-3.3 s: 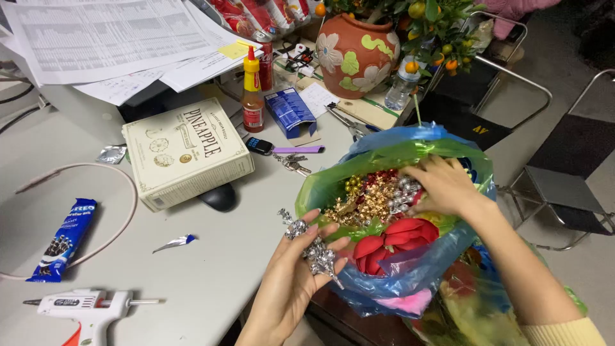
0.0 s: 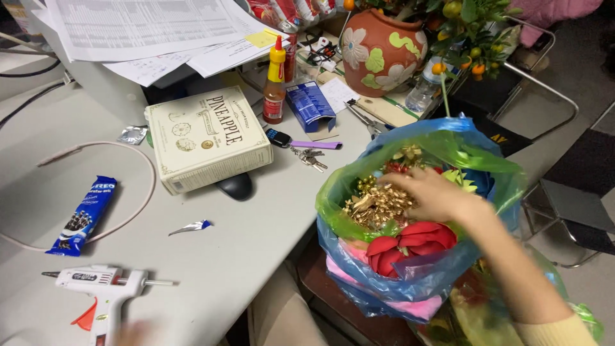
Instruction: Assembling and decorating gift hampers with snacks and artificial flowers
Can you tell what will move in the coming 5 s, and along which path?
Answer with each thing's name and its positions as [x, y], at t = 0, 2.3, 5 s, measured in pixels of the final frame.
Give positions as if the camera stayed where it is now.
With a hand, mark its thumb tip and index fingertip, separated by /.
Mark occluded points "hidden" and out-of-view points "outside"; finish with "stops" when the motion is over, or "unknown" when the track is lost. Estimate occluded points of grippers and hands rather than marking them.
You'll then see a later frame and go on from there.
bunch of gold leaf sprays: [380, 204] hidden [59, 228]

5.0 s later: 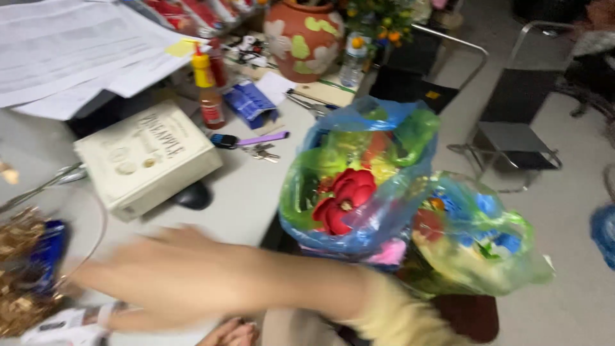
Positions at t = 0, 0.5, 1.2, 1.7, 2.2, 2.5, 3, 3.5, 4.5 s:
small green plastic bag of flowers: [476, 235] [476, 235] [501, 260] [489, 262] [479, 266] [479, 261] [475, 265] [472, 263] [495, 264]
cream artificial flower: hidden hidden [500, 280] [515, 282] [515, 272] [550, 264] [550, 264] hidden hidden
left hand: [237, 319]/[253, 327] [465, 311]/[466, 261] [430, 315]/[447, 294] outside/[472, 308] outside/[430, 334] outside/[426, 342] outside/[435, 317] outside/[440, 318] [411, 300]/[414, 294]
right hand: [105, 318]/[81, 285] [507, 292]/[511, 300] [542, 216]/[552, 194] [508, 303]/[496, 278] [527, 271]/[521, 261] [480, 303]/[472, 287] [499, 288]/[502, 268] [510, 280]/[513, 267] [495, 253]/[473, 237]

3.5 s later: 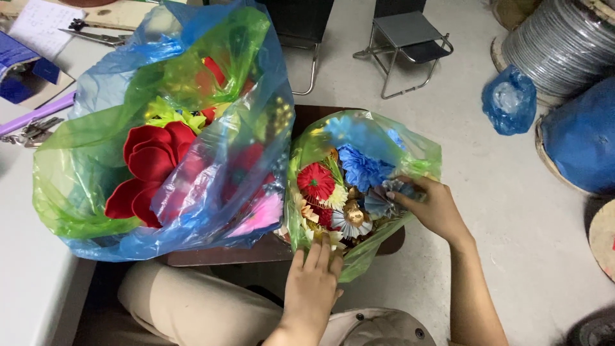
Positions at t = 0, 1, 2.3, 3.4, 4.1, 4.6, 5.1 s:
small gold flower: hidden hidden [384, 147] [334, 165] [288, 229] outside outside
left hand: [341, 294]/[339, 255] [286, 262]/[291, 253] [285, 252]/[291, 244] [361, 189]/[315, 151] [297, 287]/[229, 225] outside/[174, 341] outside/[239, 324]
right hand: [392, 196]/[396, 179] [377, 171]/[354, 159] [393, 148]/[394, 147] [350, 164]/[360, 152] [324, 197]/[318, 184] outside [281, 342]/[264, 329]

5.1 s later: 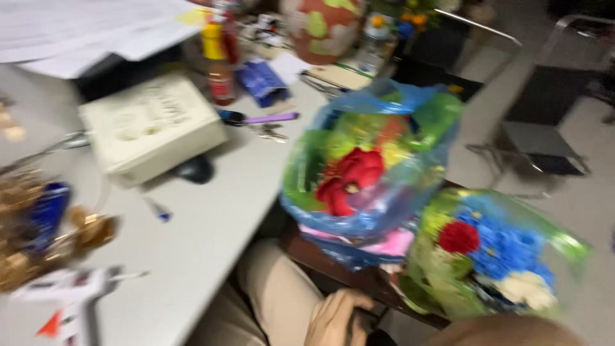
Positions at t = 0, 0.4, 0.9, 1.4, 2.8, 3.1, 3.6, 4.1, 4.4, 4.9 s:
gold foil banknotes: hidden hidden hidden [496, 229] [492, 225] [512, 220] [483, 210] [333, 239] [229, 235] [175, 243]
left hand: [355, 334]/[370, 310] [480, 253]/[493, 244] [458, 216]/[478, 191] [451, 267]/[455, 265] [449, 266]/[447, 259] [512, 230]/[485, 202] [503, 202]/[496, 184] [319, 237]/[319, 223] [238, 257]/[169, 250] [411, 281]/[404, 270]
right hand: [469, 308]/[445, 299] [495, 222]/[496, 208] [490, 250]/[489, 227] [527, 235]/[521, 230] [487, 234]/[499, 224] [517, 225]/[535, 213] [595, 188]/[581, 201] [332, 220]/[333, 191] [235, 215]/[236, 190] [463, 290]/[438, 294]

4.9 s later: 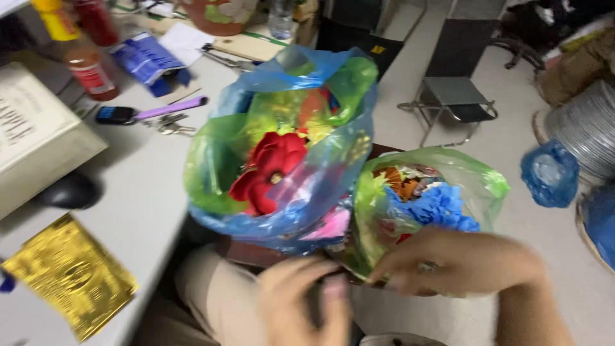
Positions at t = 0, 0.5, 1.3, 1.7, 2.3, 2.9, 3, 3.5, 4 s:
small green plastic bag of flowers: [428, 207] [432, 221] [421, 216] [430, 214] [426, 228] [426, 204] [421, 204] [414, 210] [414, 212]
left hand: [336, 282]/[327, 270] [451, 294]/[426, 242] [433, 264]/[420, 243] [433, 263]/[421, 241] [417, 333]/[408, 275] [460, 309]/[431, 302] [454, 299]/[443, 288] [478, 265]/[482, 257] [427, 265]/[412, 232]
right hand: [391, 273]/[369, 280] [446, 201]/[442, 189] [435, 186]/[444, 168] [444, 228]/[443, 223] [449, 269]/[427, 227] [385, 188]/[392, 160] [385, 205]/[381, 168] [473, 265]/[484, 246] [493, 238]/[489, 243]

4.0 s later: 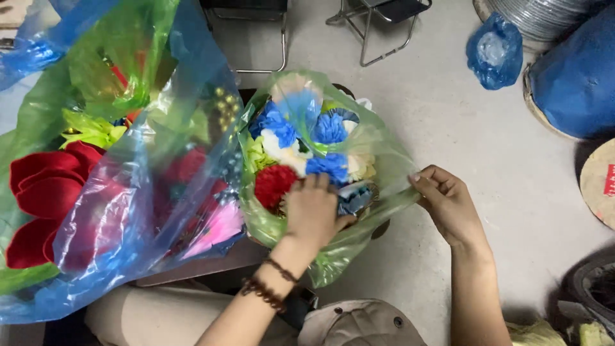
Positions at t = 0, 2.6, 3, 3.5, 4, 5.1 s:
small green plastic bag of flowers: [322, 173] [213, 293] [317, 176] [321, 178] [318, 173] [333, 158]
left hand: [351, 225]/[330, 192] outside [314, 262]/[319, 239] [278, 299]/[285, 279] [280, 284]/[283, 274] [262, 276]/[269, 254]
right hand: [412, 177]/[410, 184] [375, 179]/[404, 193] [335, 238]/[311, 208] [325, 169]/[324, 145] [294, 252]/[271, 225] [301, 222]/[317, 215]

